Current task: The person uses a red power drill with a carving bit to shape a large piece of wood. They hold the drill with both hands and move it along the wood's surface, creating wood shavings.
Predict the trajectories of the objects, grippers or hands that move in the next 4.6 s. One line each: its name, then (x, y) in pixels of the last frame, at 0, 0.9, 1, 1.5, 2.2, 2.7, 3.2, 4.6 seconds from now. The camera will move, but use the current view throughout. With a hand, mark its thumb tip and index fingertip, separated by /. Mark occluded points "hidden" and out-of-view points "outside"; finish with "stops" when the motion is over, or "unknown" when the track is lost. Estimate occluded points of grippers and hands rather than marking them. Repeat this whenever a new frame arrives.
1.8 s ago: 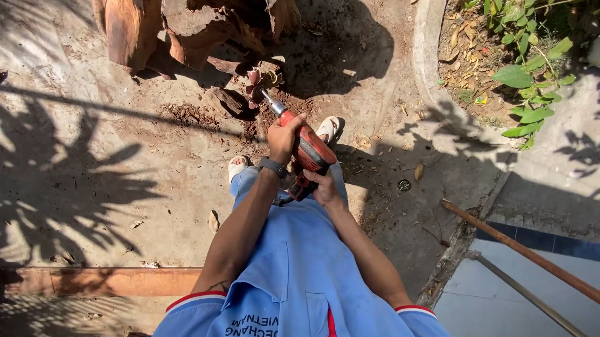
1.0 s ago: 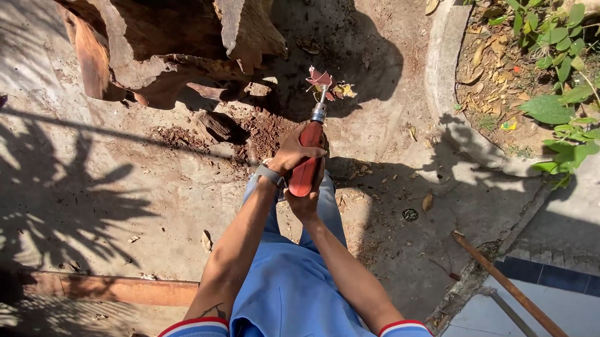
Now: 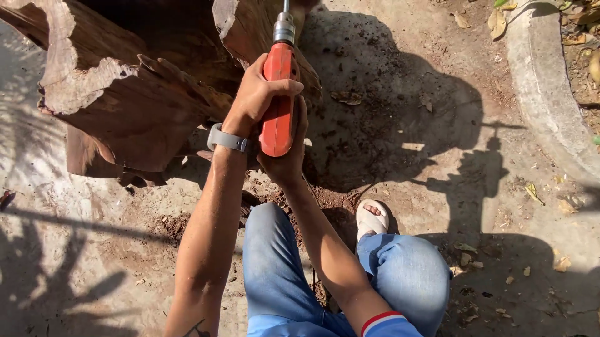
red corded power drill: (279, 94) (253, 103) (255, 104) (204, 110) (275, 105) (266, 102) (267, 107) (270, 113)
left hand: (300, 87)/(285, 72) (285, 102)/(269, 84) (283, 102)/(268, 88) (220, 98)/(206, 74) (297, 100)/(283, 74) (284, 95)/(273, 76) (285, 100)/(274, 88) (285, 106)/(277, 94)
right hand: (259, 140)/(302, 100) (236, 162)/(275, 103) (240, 161)/(278, 102) (212, 160)/(240, 108) (262, 163)/(301, 112) (258, 158)/(291, 98) (256, 162)/(291, 106) (257, 163)/(294, 111)

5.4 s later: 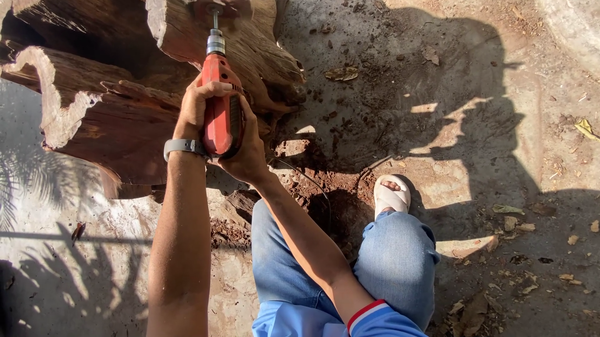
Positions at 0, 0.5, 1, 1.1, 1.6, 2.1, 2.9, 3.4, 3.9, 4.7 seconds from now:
red corded power drill: (220, 100) (237, 104) (228, 108) (226, 109) (229, 113) (218, 110) (231, 116) (219, 113) (246, 129) (235, 133)
left hand: (234, 89)/(227, 79) (254, 96)/(243, 88) (241, 100)/(234, 88) (239, 100)/(232, 86) (239, 104)/(235, 85) (231, 97)/(227, 77) (242, 106)/(236, 91) (233, 102)/(226, 86) (261, 124)/(255, 112) (249, 126)/(241, 115)
right hand: (222, 153)/(242, 88) (233, 155)/(257, 98) (228, 158)/(249, 97) (222, 159)/(245, 98) (225, 160)/(249, 105) (217, 157)/(238, 100) (226, 160)/(251, 108) (217, 162)/(241, 106) (233, 171)/(262, 126) (227, 177)/(255, 129)

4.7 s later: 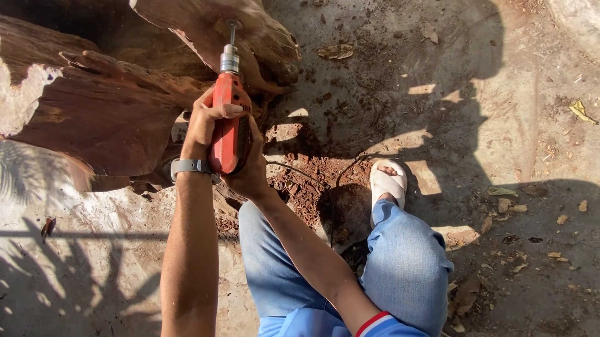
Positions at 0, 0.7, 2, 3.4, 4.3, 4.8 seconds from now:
red corded power drill: (229, 117) (220, 116) (232, 120) (328, 138) (343, 99) (317, 92)
left hand: (245, 109)/(234, 96) (241, 108)/(227, 99) (250, 112)/(237, 101) (307, 122)/(300, 129) (321, 97)/(325, 99) (292, 91)/(296, 91)
right hand: (220, 167)/(252, 112) (212, 167)/(243, 106) (220, 165)/(253, 116) (350, 147)/(345, 138) (354, 111)/(349, 102) (329, 109)/(322, 89)

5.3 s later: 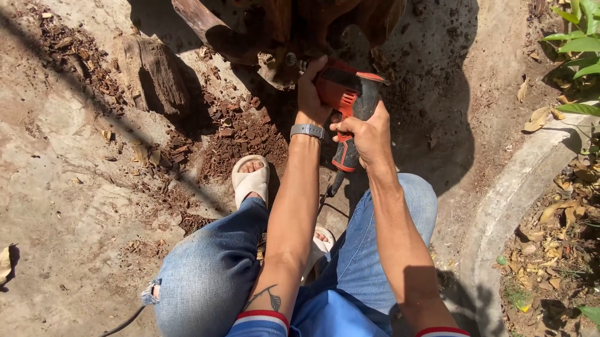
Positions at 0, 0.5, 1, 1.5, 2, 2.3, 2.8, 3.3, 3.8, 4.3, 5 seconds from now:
red corded power drill: (345, 92) (350, 94) (336, 83) (345, 87) (351, 80) (354, 77) (370, 75) (357, 71) (346, 75) (327, 79) (312, 84)
left hand: (326, 58)/(329, 64) (333, 62)/(333, 66) (313, 48)/(316, 55) (336, 49)/(322, 53) (334, 49)/(296, 45) (338, 44)/(286, 42) (355, 35)/(328, 43) (342, 36)/(320, 44) (328, 40)/(301, 46) (308, 46)/(304, 61) (291, 55)/(290, 63)
right hand: (341, 125)/(352, 106) (349, 129)/(359, 105) (338, 124)/(338, 101) (349, 125)/(352, 106) (355, 116)/(363, 122) (362, 113)/(371, 112) (376, 110)/(367, 106) (363, 102)/(358, 99) (353, 103)/(345, 100) (330, 107)/(325, 102) (319, 108)/(313, 106)

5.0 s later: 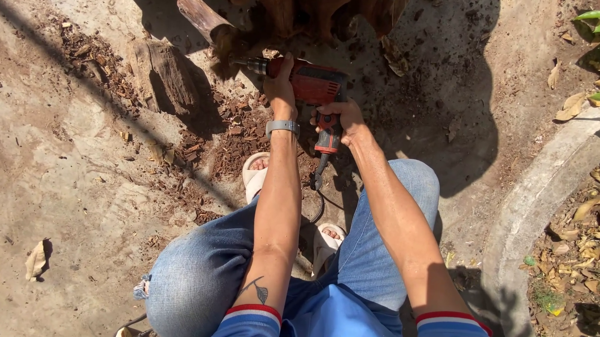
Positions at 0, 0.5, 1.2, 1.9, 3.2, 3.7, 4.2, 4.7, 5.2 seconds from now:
red corded power drill: (312, 84) (300, 96) (324, 84) (330, 93) (383, 92) (392, 95) (404, 95) (413, 83) (413, 82)
left hand: (290, 56)/(290, 63) (283, 69)/(276, 88) (298, 55)/(300, 75) (315, 65)/(300, 81) (363, 58)/(347, 89) (370, 58)/(373, 72) (382, 57)/(374, 70) (392, 40)/(401, 60) (391, 42)/(388, 69)
right hand: (320, 108)/(315, 106) (307, 118)/(307, 113) (330, 111)/(325, 106) (337, 117)/(337, 106) (382, 121)/(381, 115) (394, 120)/(389, 120) (401, 123)/(406, 117) (407, 112)/(412, 103) (408, 107)/(417, 94)

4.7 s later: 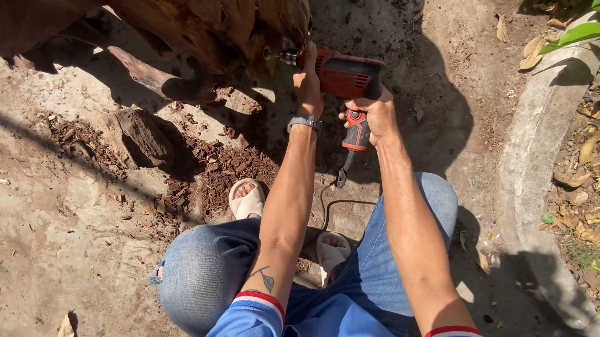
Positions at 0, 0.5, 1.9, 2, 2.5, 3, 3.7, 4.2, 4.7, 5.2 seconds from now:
red corded power drill: (344, 77) (346, 76) (341, 87) (346, 87) (337, 86) (326, 95) (308, 138) (288, 141) (254, 115) (207, 98)
left hand: (311, 45)/(329, 60) (314, 47)/(323, 71) (311, 48)/(329, 63) (315, 48)/(330, 64) (312, 52)/(333, 63) (306, 67)/(319, 67) (320, 128)/(317, 115) (266, 159)/(266, 141) (226, 138)/(227, 126) (193, 123)/(191, 109)
right hand: (347, 104)/(350, 95) (347, 99)/(353, 86) (338, 116)/(350, 106) (342, 118)/(353, 107) (330, 113)/(344, 102) (324, 122)/(342, 105) (346, 134)/(315, 131) (296, 125)/(296, 127) (253, 102)/(261, 98) (198, 77)/(226, 80)

